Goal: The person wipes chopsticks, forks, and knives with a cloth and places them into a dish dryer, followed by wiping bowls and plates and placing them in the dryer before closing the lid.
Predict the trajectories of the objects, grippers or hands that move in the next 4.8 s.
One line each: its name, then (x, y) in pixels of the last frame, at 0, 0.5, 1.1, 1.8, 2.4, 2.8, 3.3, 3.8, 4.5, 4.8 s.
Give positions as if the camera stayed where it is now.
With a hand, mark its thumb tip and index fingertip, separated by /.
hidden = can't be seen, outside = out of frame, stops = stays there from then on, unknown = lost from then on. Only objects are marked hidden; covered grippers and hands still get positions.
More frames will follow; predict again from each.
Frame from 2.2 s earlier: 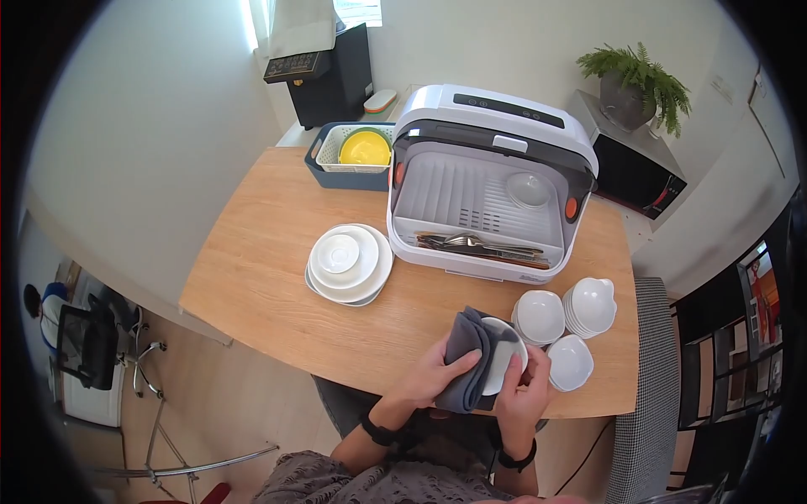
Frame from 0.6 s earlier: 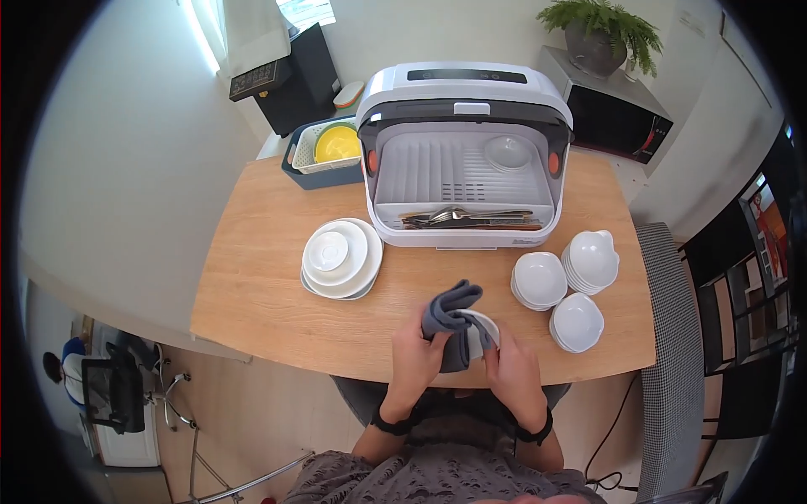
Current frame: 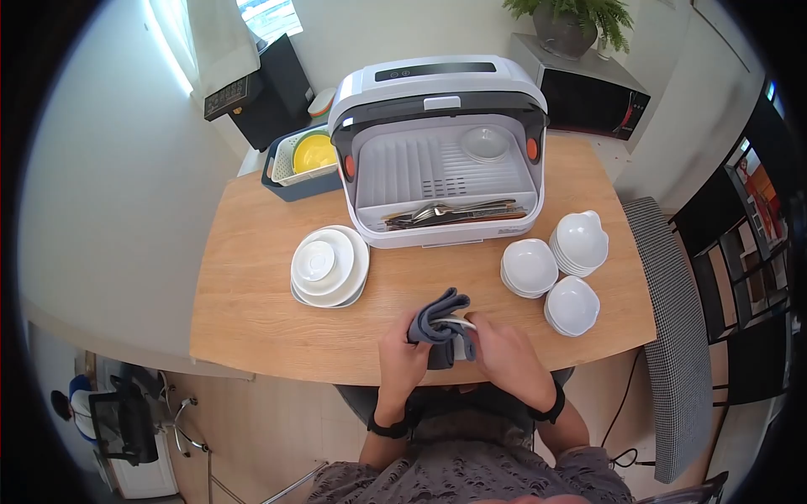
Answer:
gray cloth: (439, 325) (383, 326) (407, 329) (418, 318) (422, 316) (455, 332) (446, 330) (441, 331) (445, 337) (412, 323)
small white bowl: (455, 336) (486, 159) (485, 141) stops
small white bowl: (572, 305) (572, 305) (572, 305) (575, 308) (582, 301) (476, 305) (461, 335) (455, 335) (457, 338) (442, 324)
left hand: (434, 328)/(425, 307) (375, 322)/(368, 313) (371, 312)/(393, 295) (387, 316)/(405, 299) (391, 323)/(409, 306) (452, 321)/(453, 297) (445, 329)/(435, 297) (428, 332)/(432, 302) (433, 339)/(444, 306) (413, 318)/(402, 294)
right hand: (471, 335)/(472, 323) (496, 170)/(494, 179) (571, 255)/(582, 258) (591, 312)/(602, 326) (605, 301)/(603, 321) (487, 320)/(497, 298) (480, 343)/(472, 313) (473, 343)/(467, 316) (474, 340)/(469, 321) (452, 336)/(458, 316)

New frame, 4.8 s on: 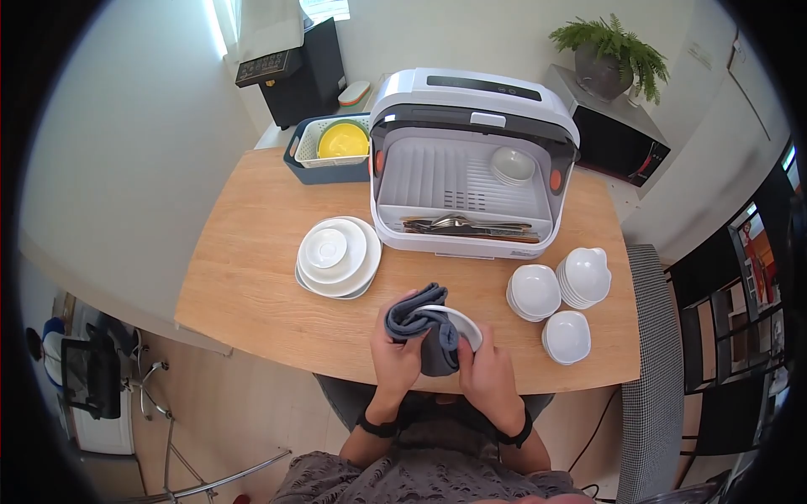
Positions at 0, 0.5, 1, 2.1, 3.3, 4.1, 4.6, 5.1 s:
gray cloth: (424, 325) (424, 328) (425, 331) (403, 331) (417, 329) (448, 348) (456, 338) (449, 337)
small white bowl: (454, 330) (450, 331) (446, 336) (519, 163) stops
small white bowl: (567, 335) (567, 335) (567, 335) (567, 335) (584, 330) (473, 365) (471, 346) (469, 342)
left hand: (425, 320)/(419, 295) (425, 325)/(421, 298) (424, 328)/(420, 298) (366, 307)/(388, 296) (394, 312)/(426, 303) (455, 338)/(444, 316) (445, 338)/(451, 311) (441, 333)/(443, 312)
right hand: (459, 343)/(468, 326) (463, 353)/(468, 334) (461, 354)/(468, 339) (525, 223)/(521, 229) (603, 339)/(607, 334) (481, 344)/(474, 317) (481, 356)/(479, 328) (475, 351)/(479, 331)

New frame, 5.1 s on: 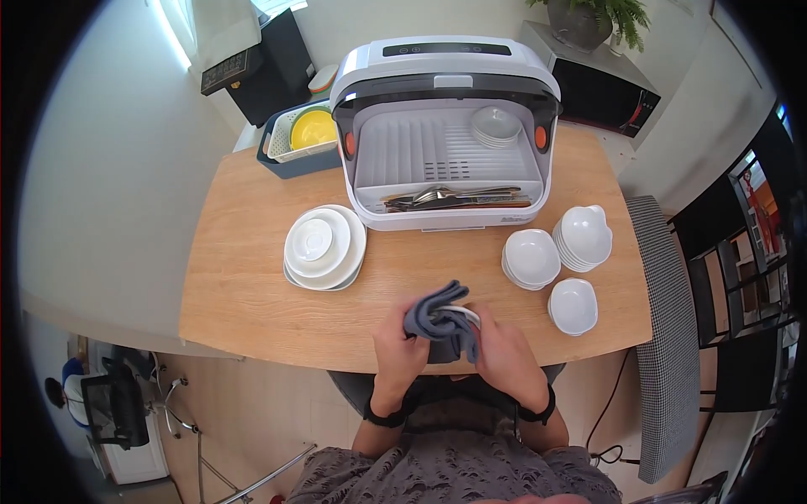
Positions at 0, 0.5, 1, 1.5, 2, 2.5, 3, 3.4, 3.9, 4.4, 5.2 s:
gray cloth: (440, 320) (438, 317) (451, 328) (383, 325) (396, 322) (413, 314) (428, 312) (445, 322) (440, 323) (448, 330) (424, 317)
small white bowl: (459, 325) (459, 323) (464, 333) (502, 151) (496, 122) stops
small white bowl: (574, 305) (574, 305) (574, 305) (574, 305) (574, 305) (574, 305) (582, 299) (469, 308) (463, 330) (462, 337) (448, 321)
left hand: (431, 316)/(430, 294) (430, 318)/(427, 295) (431, 326)/(436, 298) (372, 319)/(367, 306) (356, 308)/(379, 289) (387, 290)/(434, 276) (393, 307)/(416, 293) (449, 311)/(446, 292) (439, 320)/(428, 297) (434, 328)/(439, 301) (429, 316)/(420, 291)
right hand: (470, 331)/(472, 309) (469, 336)/(474, 312) (477, 342)/(475, 318) (508, 164)/(505, 172) (542, 226)/(544, 226) (586, 314)/(597, 325) (602, 306)/(605, 322) (480, 319)/(490, 310) (472, 328)/(476, 310) (474, 332)/(474, 312) (464, 335)/(467, 311)

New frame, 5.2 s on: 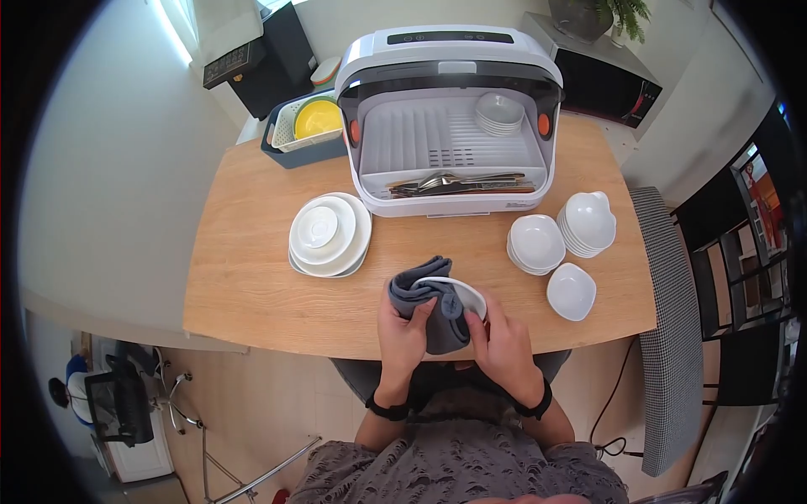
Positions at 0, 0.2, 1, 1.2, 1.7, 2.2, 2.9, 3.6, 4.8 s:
gray cloth: (430, 300) (450, 311) (444, 311) (409, 299) (389, 309) (392, 294) (449, 303) (455, 307) (427, 296)
small white bowl: (455, 302) (463, 313) (461, 318) (468, 268) (501, 106) stops
small white bowl: (571, 291) (571, 291) (571, 291) (571, 291) (571, 291) (569, 291) (525, 291) (471, 317) (455, 299)
left hand: (436, 299)/(426, 274) (439, 310)/(442, 287) (439, 308)/(439, 287) (396, 291)/(399, 278) (360, 288)/(385, 281) (378, 285)/(409, 269) (423, 299)/(443, 279) (451, 302)/(440, 279) (432, 299)/(420, 273)
right hand: (471, 318)/(474, 293) (479, 316)/(477, 290) (483, 316)/(478, 300) (498, 254)/(497, 251) (512, 123)/(508, 133) (592, 282)/(605, 288) (547, 294)/(556, 279) (485, 316)/(473, 278) (476, 309)/(475, 288)

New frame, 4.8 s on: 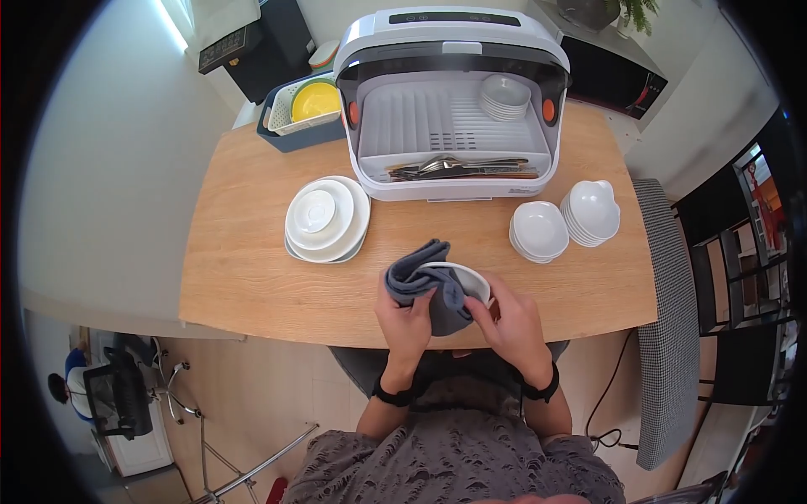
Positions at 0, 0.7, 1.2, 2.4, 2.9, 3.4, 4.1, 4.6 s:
gray cloth: (427, 283) (396, 282) (394, 288) (419, 282) (460, 287) (428, 275) (447, 291) (454, 293)
small white bowl: (458, 287) (483, 198) (511, 88) stops
small white bowl: (540, 228) (540, 228) (540, 228) (556, 235) (491, 270) (462, 275) (461, 291) (467, 295)
left hand: (433, 286)/(420, 259) (380, 273)/(384, 262) (361, 275)/(387, 262) (399, 265)/(440, 251) (463, 275)/(452, 253) (435, 268)/(420, 251) (437, 286)/(431, 266) (443, 291)/(437, 266)
right hand: (478, 298)/(478, 276) (501, 197)/(502, 209) (519, 125)/(517, 139) (573, 237)/(572, 256) (498, 273)/(500, 256) (474, 296)/(475, 264) (478, 298)/(477, 269) (480, 301)/(483, 286)

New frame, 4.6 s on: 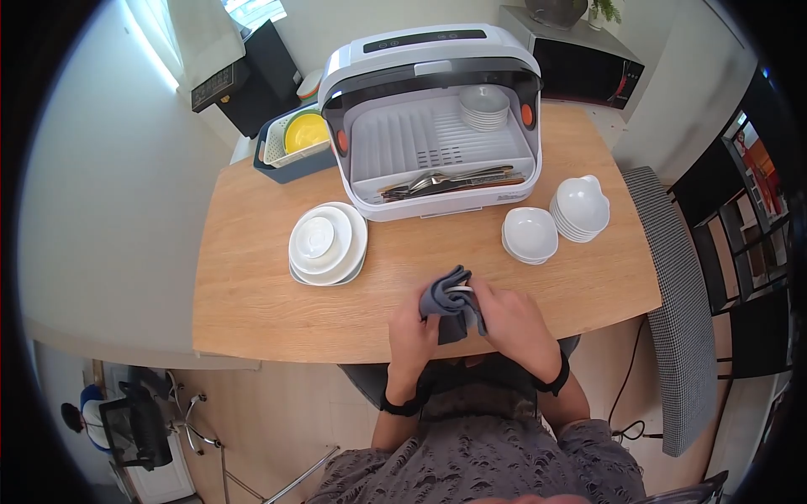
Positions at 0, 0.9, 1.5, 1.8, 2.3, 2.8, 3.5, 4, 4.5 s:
gray cloth: (450, 301) (381, 310) (411, 304) (414, 301) (452, 296) (428, 291) (436, 300) (419, 293) (386, 296)
small white bowl: (462, 301) (486, 99) stops
small white bowl: (530, 233) (530, 233) (530, 233) (534, 235) (471, 275) (455, 284) (454, 299) (456, 303) (480, 213)
left hand: (439, 301)/(431, 277) (347, 298)/(363, 283) (386, 278)/(434, 264) (393, 282)/(432, 268) (440, 284)/(452, 272) (432, 283)/(421, 269) (427, 301)/(423, 278) (416, 287)/(406, 275) (357, 286)/(368, 274)
right hand: (476, 306)/(477, 292) (480, 140)/(480, 155) (547, 245)/(562, 256) (556, 236)/(564, 250) (489, 285)/(491, 261) (472, 296)/(468, 272) (470, 308)/(471, 289) (468, 312)/(473, 298) (500, 214)/(496, 218)

